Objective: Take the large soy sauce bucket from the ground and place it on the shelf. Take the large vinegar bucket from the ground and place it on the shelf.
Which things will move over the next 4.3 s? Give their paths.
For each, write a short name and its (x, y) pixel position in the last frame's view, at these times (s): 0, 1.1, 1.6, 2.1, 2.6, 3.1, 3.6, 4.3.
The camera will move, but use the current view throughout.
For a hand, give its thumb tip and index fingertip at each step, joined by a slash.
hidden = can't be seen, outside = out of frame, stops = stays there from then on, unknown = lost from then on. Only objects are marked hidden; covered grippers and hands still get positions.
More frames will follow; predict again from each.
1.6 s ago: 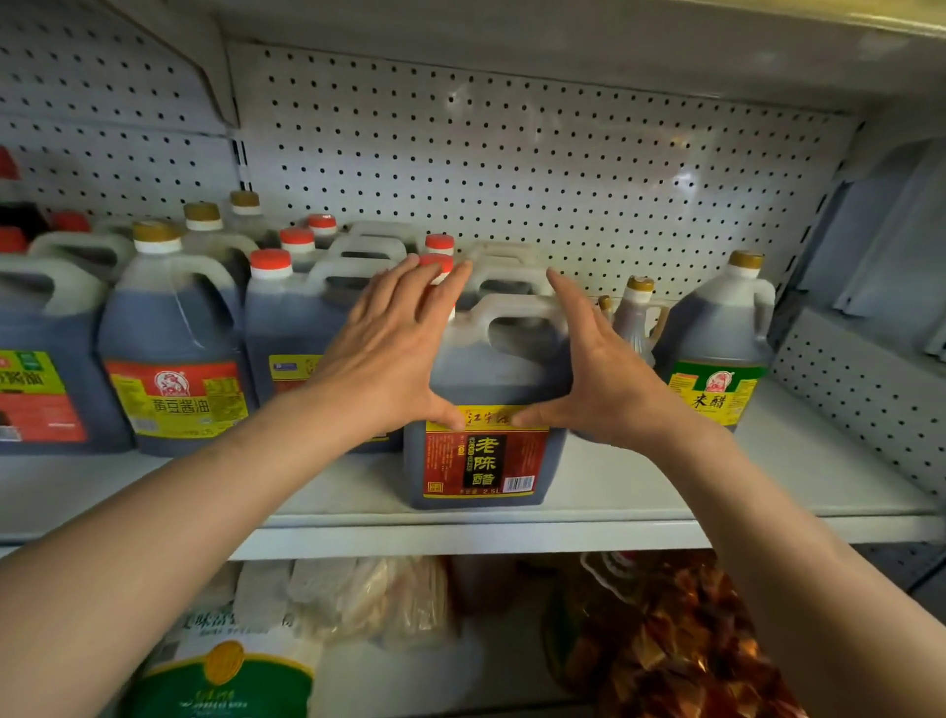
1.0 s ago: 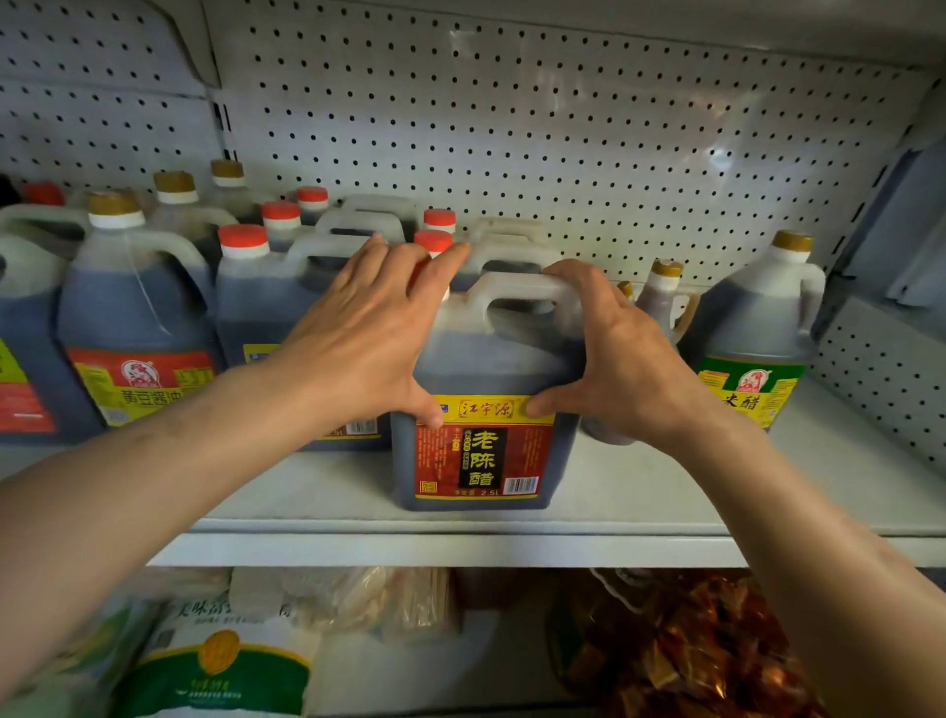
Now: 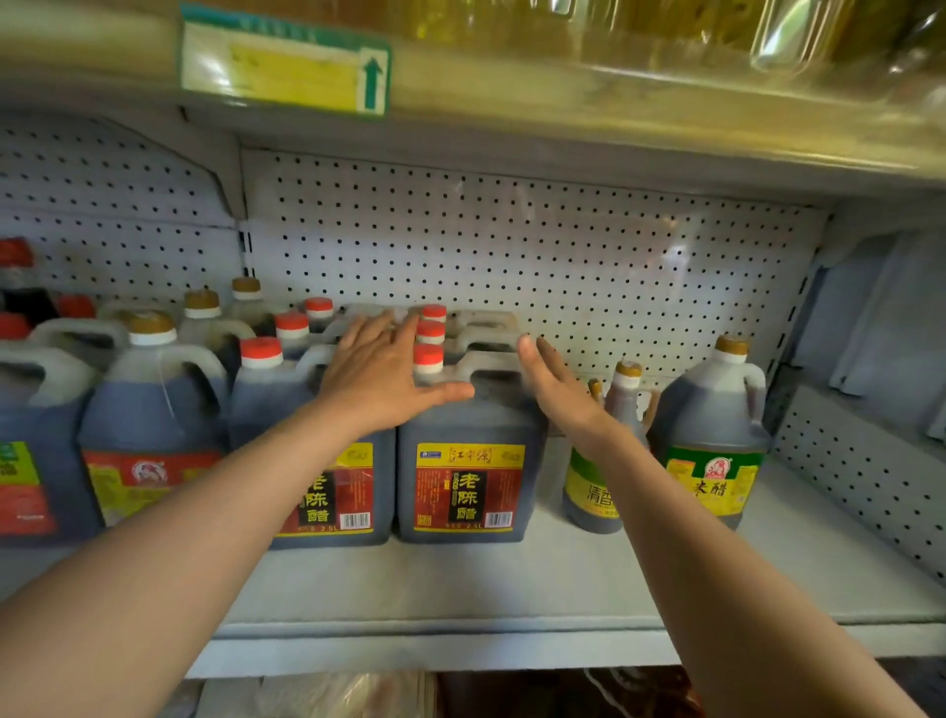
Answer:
left hand: (478, 385)/(427, 306) (463, 344)/(437, 338) (399, 399)/(370, 316) outside/(123, 684) outside outside outside outside
right hand: (520, 339)/(532, 338) (486, 293)/(494, 310) (496, 363)/(531, 341) outside outside outside outside outside

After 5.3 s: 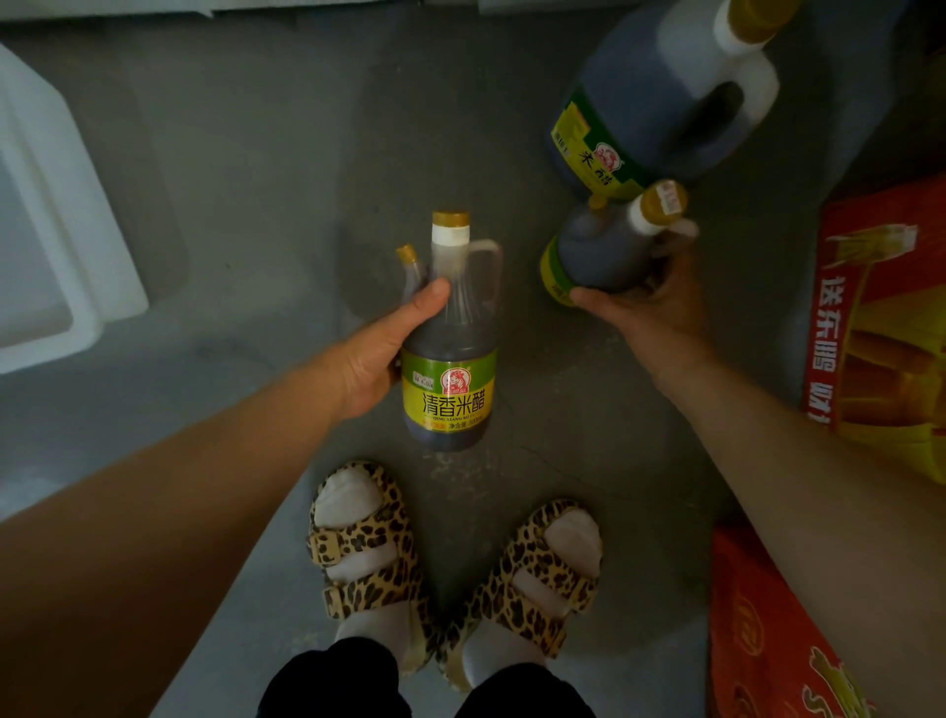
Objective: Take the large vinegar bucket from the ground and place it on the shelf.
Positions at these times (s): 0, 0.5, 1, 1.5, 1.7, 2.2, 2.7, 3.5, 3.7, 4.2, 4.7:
small spouted rice vinegar bottle: (609, 249) (604, 252) (793, 325) hidden hidden hidden hidden hidden hidden hidden hidden
left hand: (461, 298)/(476, 306) (442, 281)/(461, 291) (319, 174)/(459, 277) unknown
right hand: (572, 298)/(630, 240) (563, 291)/(624, 239) (703, 354)/(755, 282) unknown

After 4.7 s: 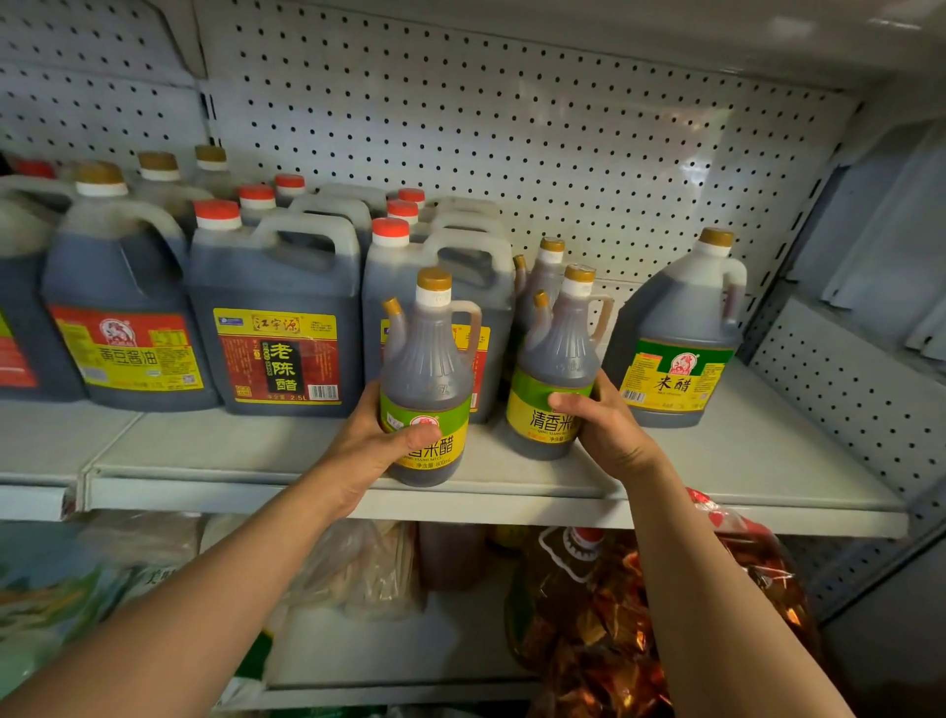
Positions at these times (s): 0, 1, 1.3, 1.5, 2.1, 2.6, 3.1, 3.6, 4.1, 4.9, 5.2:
small spouted rice vinegar bottle: (427, 388) (431, 384) (432, 383) (474, 389) (548, 399) (547, 402) (546, 401) (542, 372) (537, 357) stops
small spouted rice vinegar bottle: (538, 296) (551, 270) (551, 270) (551, 270) (551, 270) (551, 270) (551, 270) (553, 234) (545, 223) hidden hidden
left hand: (445, 435)/(419, 379) (450, 428)/(421, 379) (451, 428)/(420, 388) (496, 431)/(466, 388) (574, 452)/(537, 392) (586, 372)/(602, 271) (580, 372)/(597, 288) (572, 342)/(584, 259) (563, 323)/(572, 248) (595, 314)/(582, 239) (604, 306)/(585, 232)
right hand: (541, 403)/(547, 364) (534, 391)/(558, 359) (533, 429)/(564, 395) (523, 454)/(544, 405) (542, 468)/(572, 416) (536, 467)/(573, 420) (541, 462)/(573, 415) (537, 420)/(564, 388) (529, 399)/(557, 368) (661, 352)/(684, 353) (675, 363)/(705, 368)

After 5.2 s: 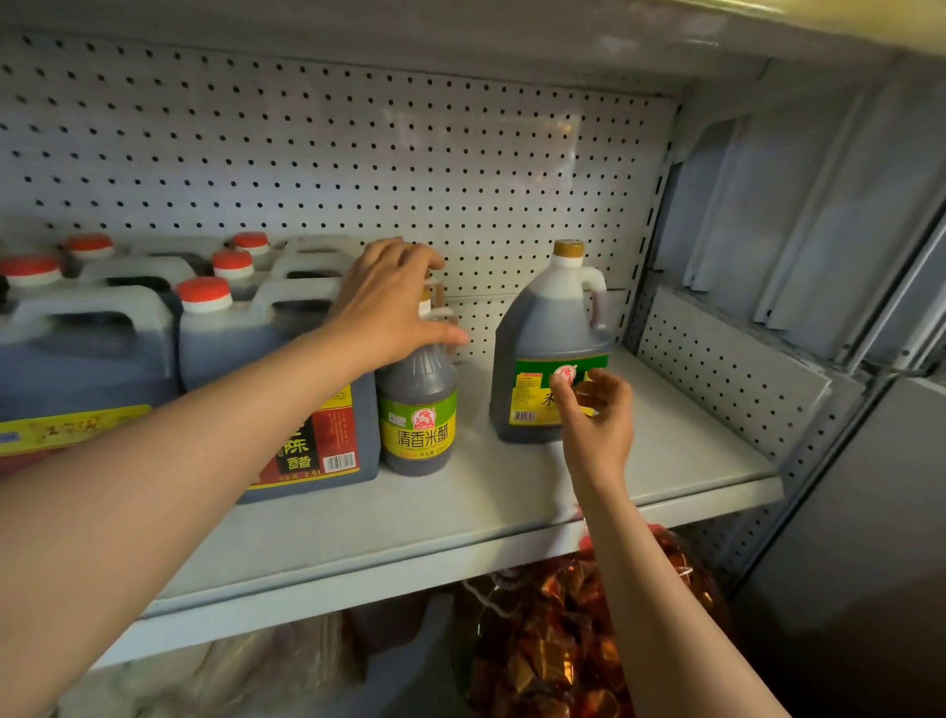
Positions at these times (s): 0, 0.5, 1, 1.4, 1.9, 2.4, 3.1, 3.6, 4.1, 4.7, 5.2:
large gold-capped rice vinegar jug: hidden hidden hidden outside outside outside outside outside outside (541, 417) (586, 393)
left hand: (468, 336)/(438, 260) (409, 388)/(392, 289) outside/(50, 629) outside outside outside outside outside outside/(54, 695) (569, 397)/(527, 327) (586, 375)/(537, 322)
right hand: (554, 378)/(584, 376) (507, 411)/(555, 389) outside/(321, 683) outside outside outside outside outside outside (595, 426)/(612, 357) (616, 405)/(611, 355)

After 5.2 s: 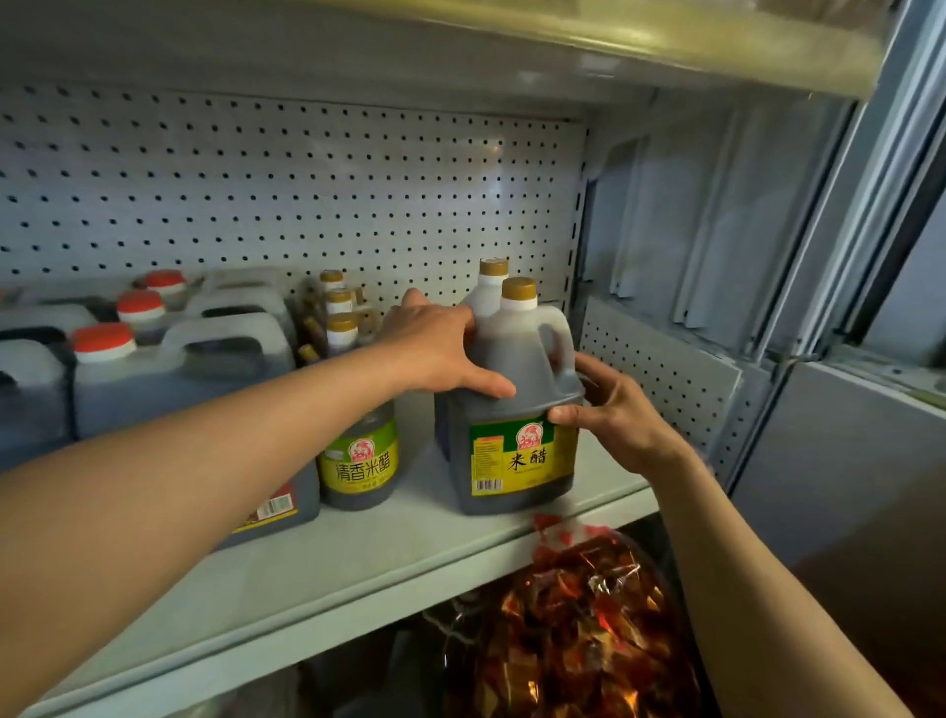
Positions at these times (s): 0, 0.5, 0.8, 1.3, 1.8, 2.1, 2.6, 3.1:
large gold-capped rice vinegar jug: (516, 407) (519, 405) (513, 398) (477, 389) (457, 382) (448, 378) (442, 373) (435, 377)
large gold-capped rice vinegar jug: (476, 333) (472, 349) (469, 339) (442, 335) (428, 330) (419, 328) (413, 323) (410, 313)
left hand: (518, 389)/(469, 341) (512, 377)/(500, 323) (514, 378)/(499, 325) (479, 374)/(467, 320) (452, 365)/(441, 319) (439, 361)/(436, 316) (434, 363)/(432, 309) (438, 356)/(423, 308)
right hand: (549, 415)/(543, 366) (555, 420)/(537, 364) (551, 417)/(533, 362) (513, 403)/(502, 358) (490, 392)/(485, 357) (477, 393)/(474, 354) (470, 385)/(465, 348) (475, 395)/(464, 346)

